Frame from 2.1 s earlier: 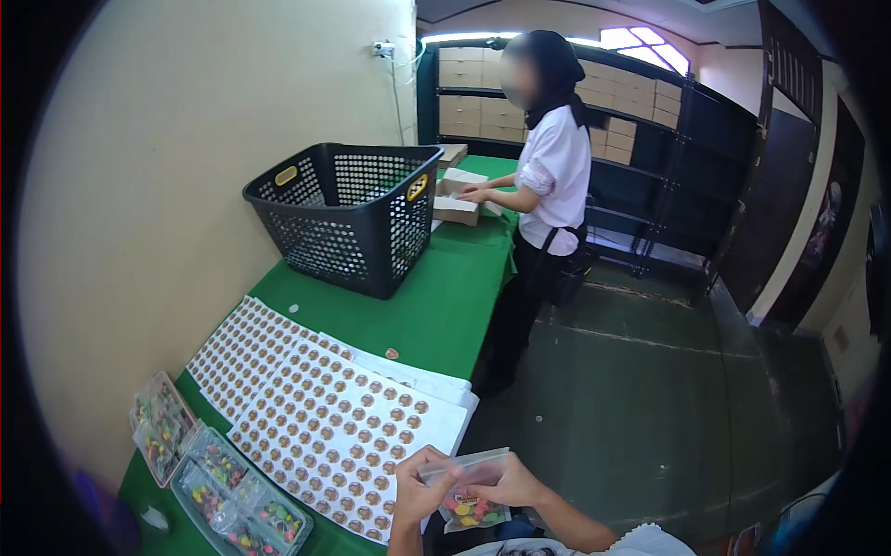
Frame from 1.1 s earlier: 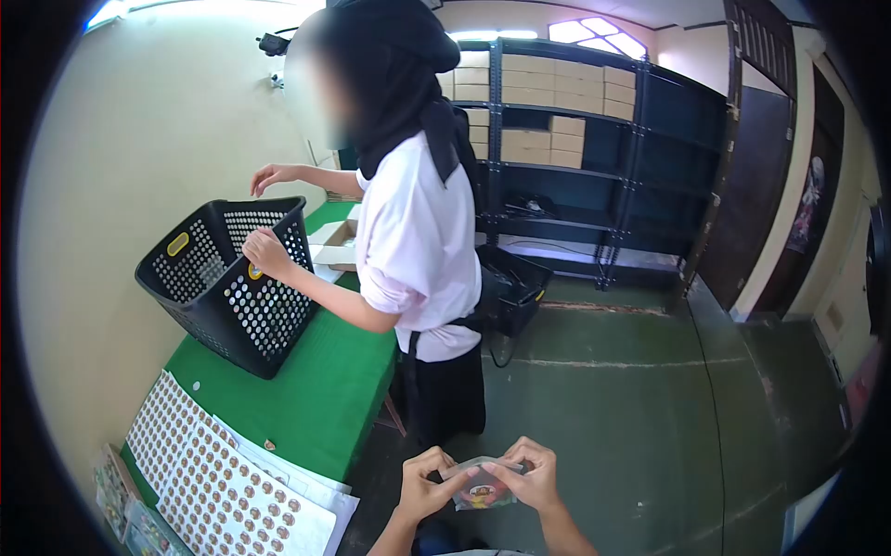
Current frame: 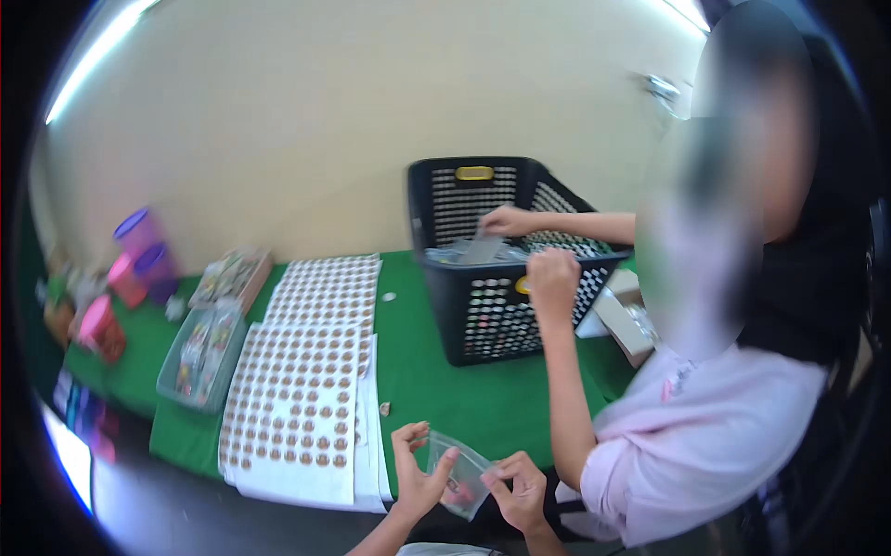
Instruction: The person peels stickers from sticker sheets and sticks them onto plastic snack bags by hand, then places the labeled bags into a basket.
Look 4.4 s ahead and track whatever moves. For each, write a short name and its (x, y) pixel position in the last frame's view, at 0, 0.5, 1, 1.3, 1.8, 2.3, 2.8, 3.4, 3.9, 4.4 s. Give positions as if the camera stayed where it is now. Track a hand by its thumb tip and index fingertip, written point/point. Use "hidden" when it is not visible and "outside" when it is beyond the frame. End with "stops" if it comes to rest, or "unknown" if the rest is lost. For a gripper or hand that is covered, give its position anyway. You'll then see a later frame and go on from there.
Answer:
clear zip bag of colorful snacks: (461, 477) (456, 522) (491, 541) (474, 537) (394, 520) (385, 504) (638, 460) (667, 247) hidden hidden
left hand: (455, 452)/(428, 430) (440, 528)/(436, 512) (485, 548)/(479, 550) (456, 541)/(445, 537) (391, 525)/(386, 504) (381, 507)/(387, 509) (378, 472)/(380, 454) (392, 414)/(393, 409) (354, 450)/(353, 444) outside
right hand: (477, 484)/(482, 484) (477, 516)/(474, 487) (496, 532)/(493, 527) (490, 515)/(493, 516) (424, 511)/(420, 476) (391, 504)/(394, 495) (610, 436)/(603, 439) (661, 288)/(645, 264) (567, 240)/(569, 229) (319, 439)/(310, 423)

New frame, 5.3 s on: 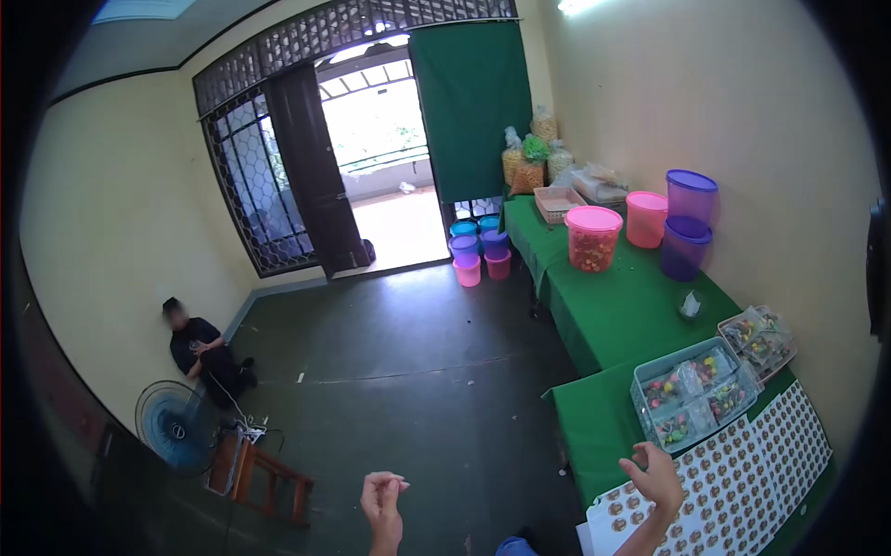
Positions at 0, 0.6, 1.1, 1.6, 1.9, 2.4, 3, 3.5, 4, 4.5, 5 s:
clear zip bag of colorful snacks: (663, 389) (663, 389) (665, 391) (670, 386) (665, 375) (653, 406) (659, 406) (661, 407) (680, 460) (669, 479) (651, 470)
round brown sticker: hidden hidden hidden hidden hidden (634, 519) (626, 522) (624, 525) (684, 512) (681, 449) (662, 433)
left hand: (390, 479)/(392, 479) (555, 388)/(555, 385) (664, 369)/(673, 358) (683, 377)/(686, 351) (682, 357)/(679, 345) (676, 397)/(674, 379) (680, 401)/(671, 379) (679, 402)/(670, 380) (699, 425)/(703, 437) (695, 425)/(704, 434) (664, 434)/(692, 431)
right hand: (623, 465)/(639, 450) (636, 411)/(649, 405) (641, 402)/(648, 403) (640, 408)/(651, 406) (636, 410)/(648, 406) (636, 514)/(652, 513) (627, 526)/(630, 527) (630, 527)/(633, 529) (686, 520)/(691, 521) (685, 460)/(704, 461) (665, 441)/(683, 451)

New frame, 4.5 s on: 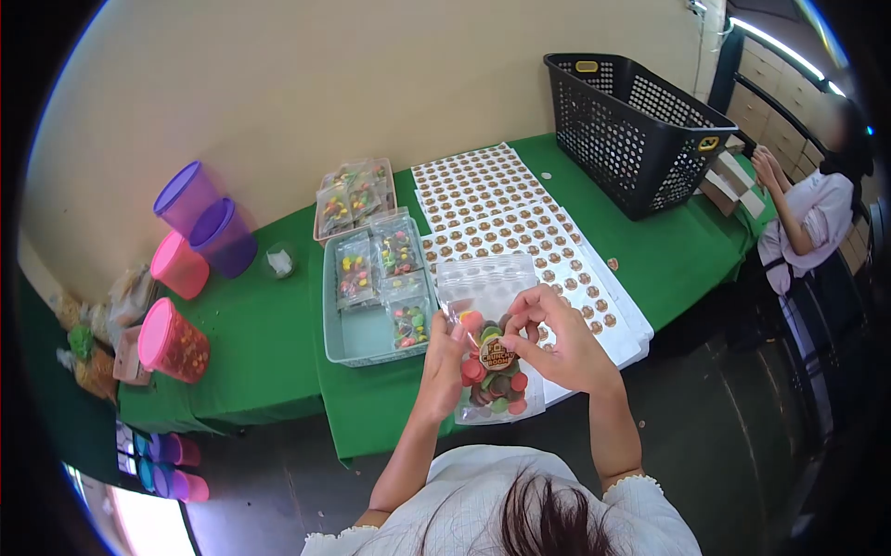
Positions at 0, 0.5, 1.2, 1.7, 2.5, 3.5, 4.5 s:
clear zip bag of colorful snacks: (491, 343) (468, 369) (535, 444) (651, 470) (738, 450) (751, 292) (714, 260)
round brown sticker: (497, 353) (462, 375) (521, 460) (651, 484) (746, 454) (761, 285) (726, 254)
left hand: (457, 323)/(464, 306) (457, 367)/(455, 322) (520, 449)/(535, 417) (642, 488)/(653, 464) (747, 447)/(732, 449) (759, 277)/(751, 286) (725, 262)/(718, 266)
right hand: (507, 343)/(516, 317) (473, 370)/(492, 346) (526, 453)/(524, 467) (656, 483)/(651, 478) (751, 450)/(738, 458) (763, 285)/(758, 294) (722, 248)/(717, 256)

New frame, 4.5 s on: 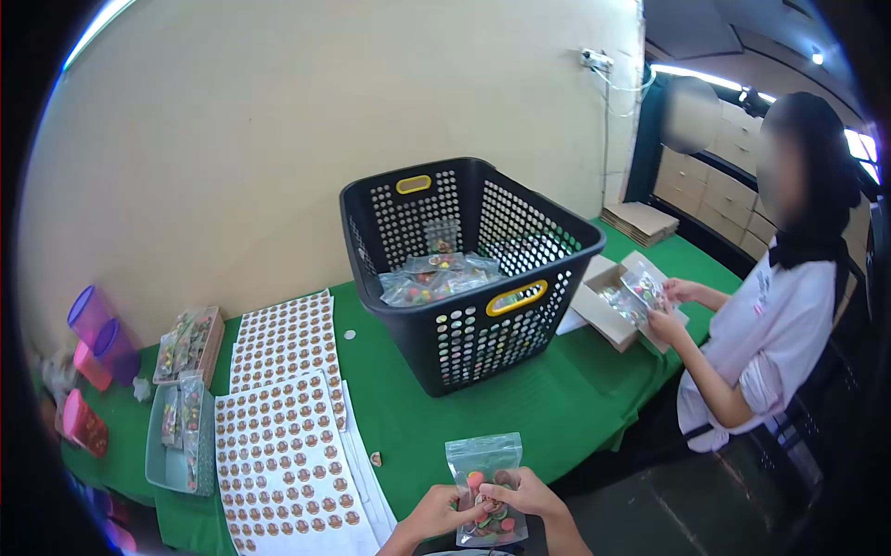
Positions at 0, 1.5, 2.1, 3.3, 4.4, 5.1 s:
clear zip bag of colorful snacks: (487, 491) (478, 391) (483, 394) (480, 370) (442, 299) hidden
left hand: (485, 509)/(476, 509) (475, 394)/(470, 393) (512, 398)/(453, 376) (485, 408)/(474, 389) (421, 473)/(381, 460) (353, 521)/(331, 513)
right hand: (482, 490)/(484, 492) (482, 398)/(487, 397) (505, 382)/(476, 390) (481, 419)/(489, 362) (483, 373)/(470, 326) (468, 444)/(442, 420)

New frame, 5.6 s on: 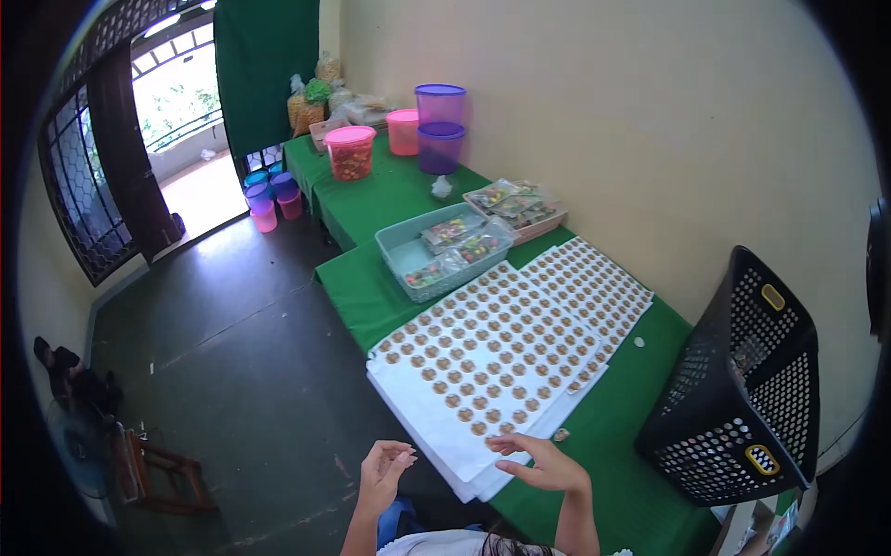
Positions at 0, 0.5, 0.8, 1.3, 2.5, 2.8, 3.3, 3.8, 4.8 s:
clear zip bag of colorful snacks with yellow pieces: (447, 232) (447, 232) (447, 232) (450, 228) (385, 215) (367, 217) (364, 214) (362, 230) (357, 222)
round brown sticker: hidden hidden hidden hidden (394, 345) (393, 345) (393, 345) (392, 346) (341, 212)
left hand: (405, 455)/(405, 448) (270, 357)/(274, 354) (268, 317)/(274, 318) (304, 233)/(305, 234) (370, 205)/(380, 207) (353, 207)/(363, 208) (349, 204)/(359, 205) (343, 218)/(357, 219) (330, 215)/(356, 217)
right hand: (499, 466)/(495, 443) (381, 366)/(391, 353) (394, 269)/(408, 264) (423, 237)/(445, 237) (394, 350)/(399, 355) (396, 350)/(399, 355) (396, 352)/(397, 355) (395, 345)/(403, 359) (342, 216)/(345, 222)

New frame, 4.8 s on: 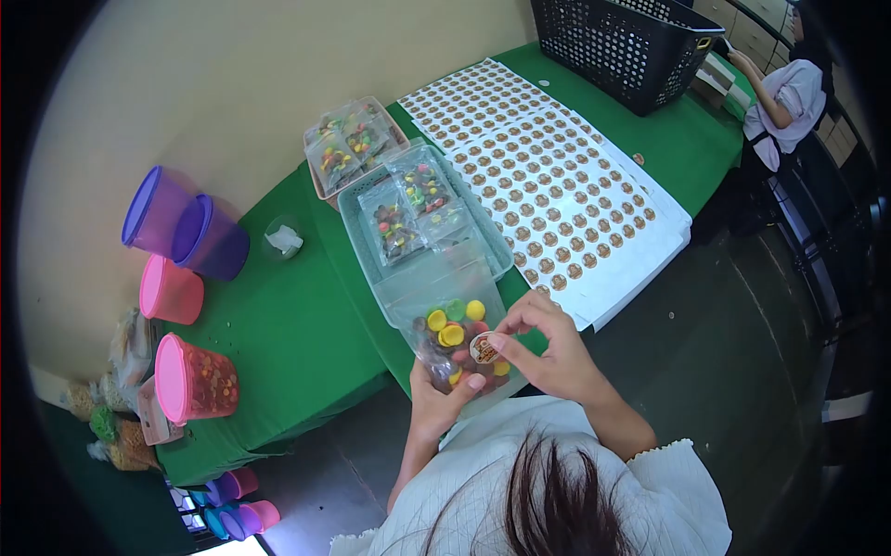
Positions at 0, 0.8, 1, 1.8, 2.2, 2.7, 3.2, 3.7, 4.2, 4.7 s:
clear zip bag of colorful snacks with yellow pieces: (454, 331) (467, 344) (508, 341) (765, 411) (808, 406) (832, 323) (801, 217) (768, 157) (753, 116) (740, 83)
round brown sticker: (484, 347) (488, 365) (513, 363) (724, 421) (774, 415) (803, 338) (779, 242) hidden hidden hidden
left hand: (482, 373)/(456, 328) (482, 370)/(465, 345) (507, 366)/(490, 342) (720, 418)/(716, 408) (774, 412)/(772, 403) (804, 334)/(797, 333) (779, 213)/(775, 214) (746, 162)/(742, 165) (730, 129)/(726, 128) (722, 101)/(721, 103)
right hand: (495, 343)/(503, 336) (494, 363)/(506, 361) (521, 362)/(544, 359) (736, 422)/(727, 409) (778, 426)/(765, 416) (809, 340)/(799, 340) (775, 246)/(771, 244) (749, 191)/(742, 184) (736, 126)/(733, 122) (724, 100)/(726, 98)

